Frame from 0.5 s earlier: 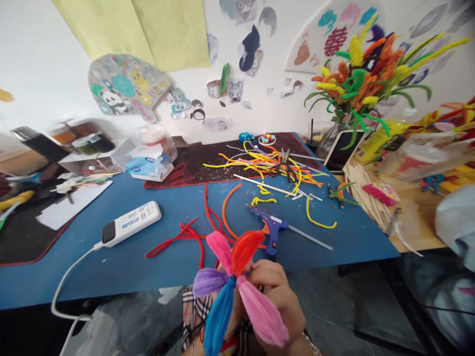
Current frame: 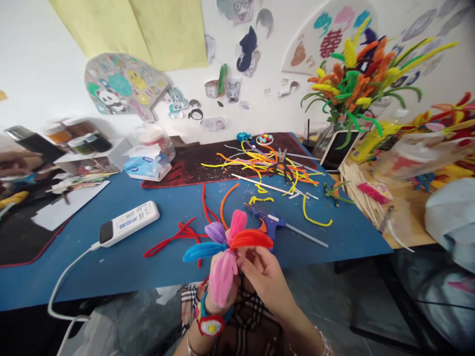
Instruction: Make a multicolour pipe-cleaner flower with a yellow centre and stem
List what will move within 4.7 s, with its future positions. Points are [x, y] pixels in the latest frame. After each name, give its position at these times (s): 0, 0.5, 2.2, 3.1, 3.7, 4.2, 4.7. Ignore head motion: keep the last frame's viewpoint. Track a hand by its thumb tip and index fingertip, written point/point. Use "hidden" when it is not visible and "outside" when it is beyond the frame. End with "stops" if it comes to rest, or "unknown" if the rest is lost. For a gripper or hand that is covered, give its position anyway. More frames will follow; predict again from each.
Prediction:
multicolour pipe-cleaner flower: [229, 248] [229, 243] [240, 246] [234, 247] [230, 247] [239, 239] [233, 237]
right hand: [239, 259]/[241, 260] [233, 254]/[232, 256] [246, 253]/[243, 259] [240, 253]/[240, 253] [234, 254]/[230, 247] [245, 248]/[240, 241] [239, 247]/[233, 240]

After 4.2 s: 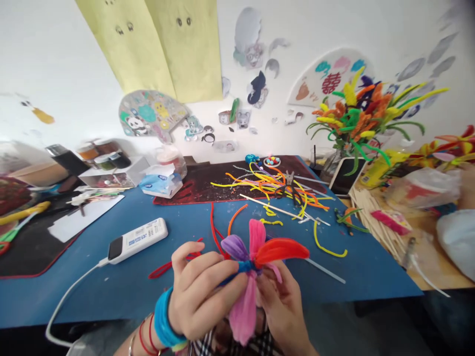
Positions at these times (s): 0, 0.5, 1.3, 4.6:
multicolour pipe-cleaner flower: [251, 267] [245, 264] [246, 266] [247, 287]
left hand: [233, 282]/[245, 281] [234, 299]/[247, 288] [238, 286]/[250, 285] [261, 303]/[243, 288]
right hand: [256, 277]/[252, 269] [250, 276]/[244, 267] [253, 279]/[245, 269] [243, 303]/[260, 302]

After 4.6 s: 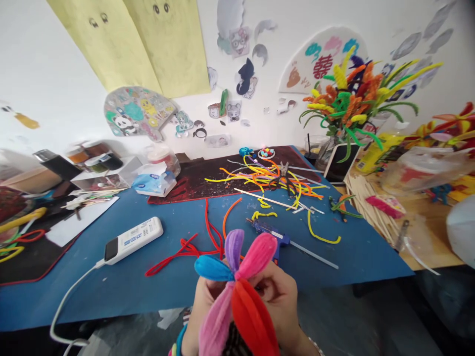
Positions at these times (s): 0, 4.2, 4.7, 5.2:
multicolour pipe-cleaner flower: [235, 280] [237, 293] [248, 293] [225, 260]
left hand: [249, 295]/[232, 281] [248, 294]/[242, 286] unknown
right hand: [231, 296]/[246, 294] [240, 289]/[240, 303] [240, 282]/[240, 297] [232, 278]/[226, 291]

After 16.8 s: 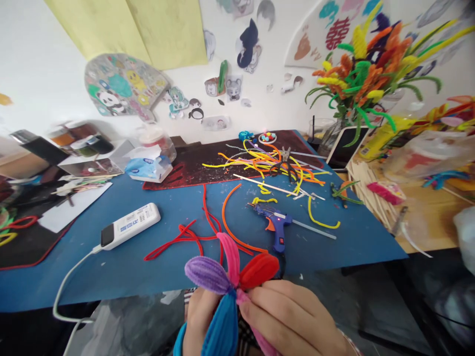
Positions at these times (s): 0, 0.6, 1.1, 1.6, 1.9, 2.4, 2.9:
multicolour pipe-cleaner flower: [235, 291] [239, 268] [240, 263] [240, 267] [243, 267] [244, 266] [241, 264]
right hand: [273, 337]/[242, 312] [254, 279]/[243, 272] [255, 277]/[242, 272] [254, 278]/[242, 275] [251, 281]/[245, 281] [252, 283]/[248, 283] [253, 278]/[243, 278]

